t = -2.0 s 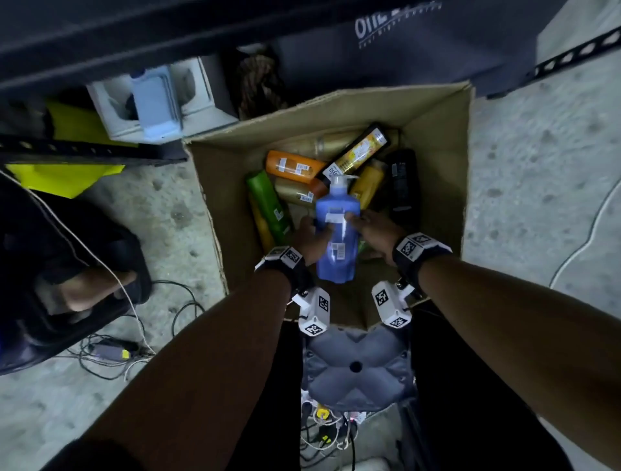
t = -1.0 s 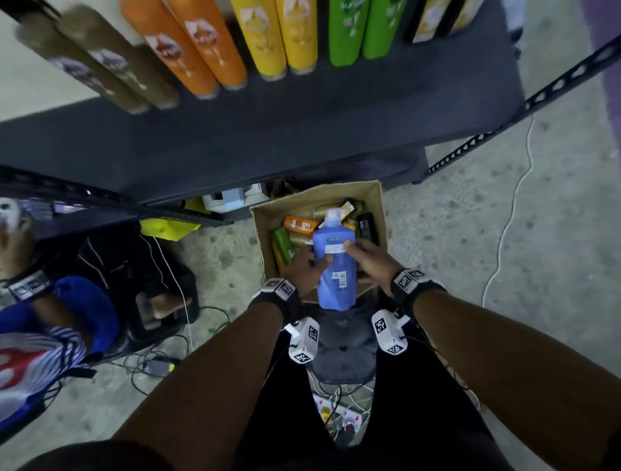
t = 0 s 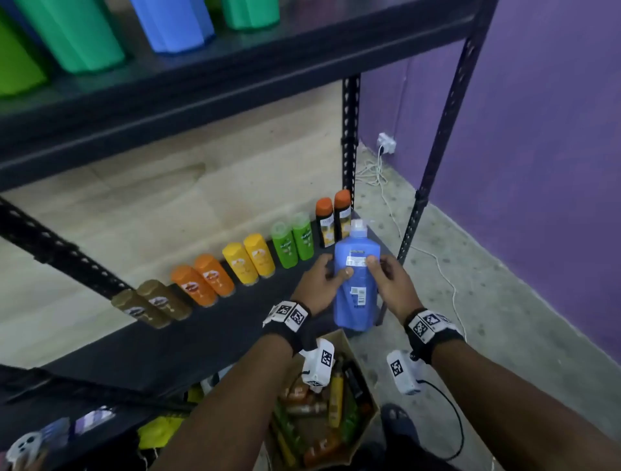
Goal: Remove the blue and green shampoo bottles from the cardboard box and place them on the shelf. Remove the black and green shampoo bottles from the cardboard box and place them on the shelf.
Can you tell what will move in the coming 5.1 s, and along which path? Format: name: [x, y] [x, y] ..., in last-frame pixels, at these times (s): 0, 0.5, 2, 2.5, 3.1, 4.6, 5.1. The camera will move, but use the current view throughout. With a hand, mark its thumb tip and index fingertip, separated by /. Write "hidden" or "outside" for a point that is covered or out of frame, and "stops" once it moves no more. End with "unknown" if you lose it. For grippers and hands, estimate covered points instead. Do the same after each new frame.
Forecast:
blue pump shampoo bottle: [356, 280] [386, 192] outside outside outside outside hidden
left hand: [352, 268]/[342, 261] [383, 181]/[368, 163] outside outside outside [249, 318]/[244, 330] [254, 379]/[248, 393]
right hand: [369, 256]/[367, 265] [415, 167]/[407, 170] outside outside outside [282, 317]/[291, 324] [299, 367]/[309, 374]

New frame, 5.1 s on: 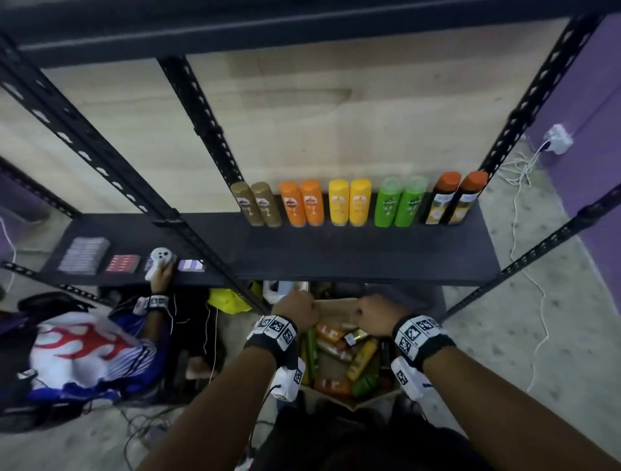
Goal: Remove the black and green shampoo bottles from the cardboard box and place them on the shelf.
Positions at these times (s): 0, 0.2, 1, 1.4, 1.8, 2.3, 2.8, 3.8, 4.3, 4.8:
green shampoo bottle: [312, 352] [312, 352] [312, 352] [312, 352] [315, 346] [319, 338] [315, 334] [317, 319] [307, 299] [285, 288]
black shampoo bottle with orange cap: [355, 337] [355, 337] [355, 337] [355, 337] [355, 337] [362, 333] [345, 341] [342, 345] [329, 327] [309, 310]
left hand: [315, 301]/[305, 309] [326, 314]/[316, 322] [307, 331]/[302, 339] unknown
right hand: [357, 314]/[362, 324] [377, 324]/[380, 336] [334, 333]/[332, 338] unknown

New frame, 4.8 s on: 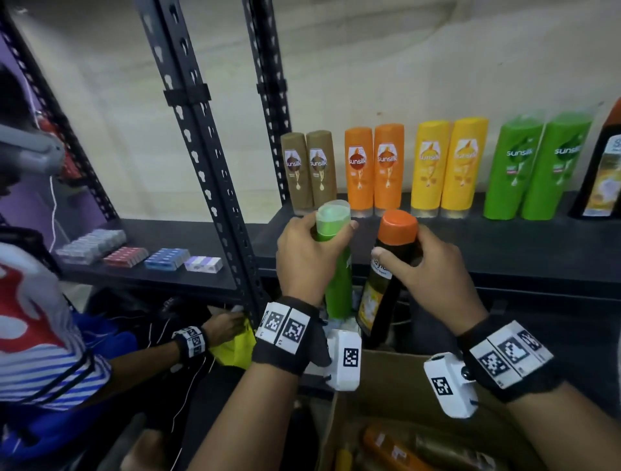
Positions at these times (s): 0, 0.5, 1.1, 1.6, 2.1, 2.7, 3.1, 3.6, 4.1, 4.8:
green shampoo bottle: [336, 260] [309, 201] [310, 207] [309, 203] [297, 196] [291, 191] stops
black shampoo bottle with orange cap: [384, 278] [360, 202] [351, 205] [346, 204] [332, 198] [324, 194] [323, 196] stops
left hand: [352, 218]/[335, 215] [324, 150]/[307, 158] [320, 172]/[304, 168] [326, 239]/[308, 222] [312, 229]/[293, 222] [306, 221]/[285, 213] [305, 227]/[288, 221] [309, 241]/[295, 231] [386, 296]/[382, 304] [410, 431]/[396, 428]
right hand: [376, 252]/[392, 242] [351, 173]/[367, 164] [341, 184]/[356, 162] [343, 257]/[357, 215] [329, 246]/[343, 219] [319, 239]/[337, 222] [320, 241]/[335, 215] [340, 252]/[341, 231] [402, 296]/[400, 303] [451, 432]/[459, 445]

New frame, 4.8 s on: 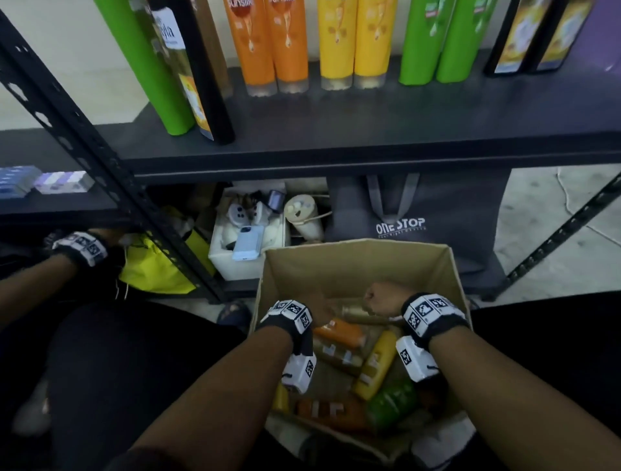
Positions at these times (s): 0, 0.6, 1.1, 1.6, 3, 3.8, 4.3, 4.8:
green shampoo bottle: [391, 406] [391, 406] [391, 406] [397, 396] [357, 314] [355, 319] [335, 309] [339, 305]
black shampoo bottle with orange cap: hidden hidden [413, 341] [413, 341] [406, 354] [410, 347] [380, 309] [373, 304]
left hand: [332, 309]/[321, 309] [340, 348]/[332, 353] [368, 405]/[367, 381] [368, 399]/[362, 381] [367, 295]/[357, 295] [366, 310]/[352, 300] [345, 299]/[333, 294] [347, 312]/[332, 293]
right hand: [365, 302]/[372, 310] [385, 326]/[390, 326] [399, 341]/[409, 347] [404, 339]/[412, 345] [392, 370]/[403, 372] [397, 338]/[404, 331] [380, 306]/[389, 292] [363, 304]/[381, 285]

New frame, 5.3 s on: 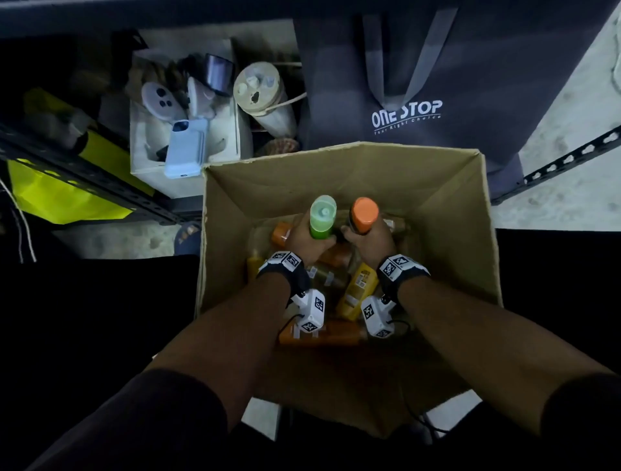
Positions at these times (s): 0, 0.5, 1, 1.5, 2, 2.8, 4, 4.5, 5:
green shampoo bottle: [322, 223] [316, 226] [304, 228] [287, 210] [262, 157] outside outside outside outside
black shampoo bottle with orange cap: [363, 221] [363, 217] [352, 221] [352, 220] [334, 176] outside outside outside outside
left hand: [334, 240]/[322, 219] [327, 243]/[317, 228] [324, 237]/[314, 232] [308, 231]/[299, 222] [287, 173]/[266, 165] unknown
right hand: [340, 228]/[356, 215] [342, 226]/[364, 211] [334, 226]/[345, 214] [339, 210]/[333, 204] [339, 170]/[311, 173] unknown

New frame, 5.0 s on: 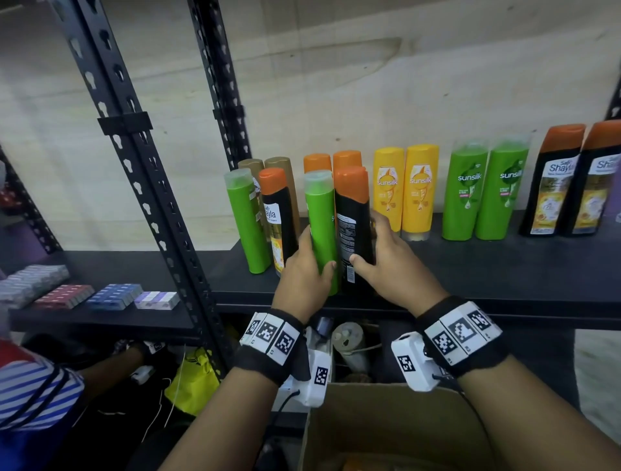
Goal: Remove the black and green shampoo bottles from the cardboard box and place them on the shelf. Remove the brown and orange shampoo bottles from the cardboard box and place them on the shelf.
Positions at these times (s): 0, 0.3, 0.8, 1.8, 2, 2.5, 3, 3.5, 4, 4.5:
green shampoo bottle: [322, 231] [319, 221] [318, 208] [319, 211] [318, 211] [318, 211] [318, 211] [318, 211] hidden hidden
black shampoo bottle with orange cap: [354, 230] [352, 226] [349, 218] [348, 218] [348, 219] [348, 219] [348, 219] [348, 219] hidden hidden
left hand: [331, 263]/[313, 226] [329, 253]/[309, 223] [328, 239]/[309, 213] [331, 257]/[321, 236] [342, 266]/[342, 259] [358, 353]/[355, 363] [353, 440]/[341, 449] outside outside outside
right hand: [351, 256]/[364, 208] [352, 248]/[365, 206] [350, 241]/[362, 221] [358, 265]/[365, 231] [370, 273]/[368, 256] [382, 352]/[382, 358] [397, 432]/[403, 448] outside outside outside/[376, 469]

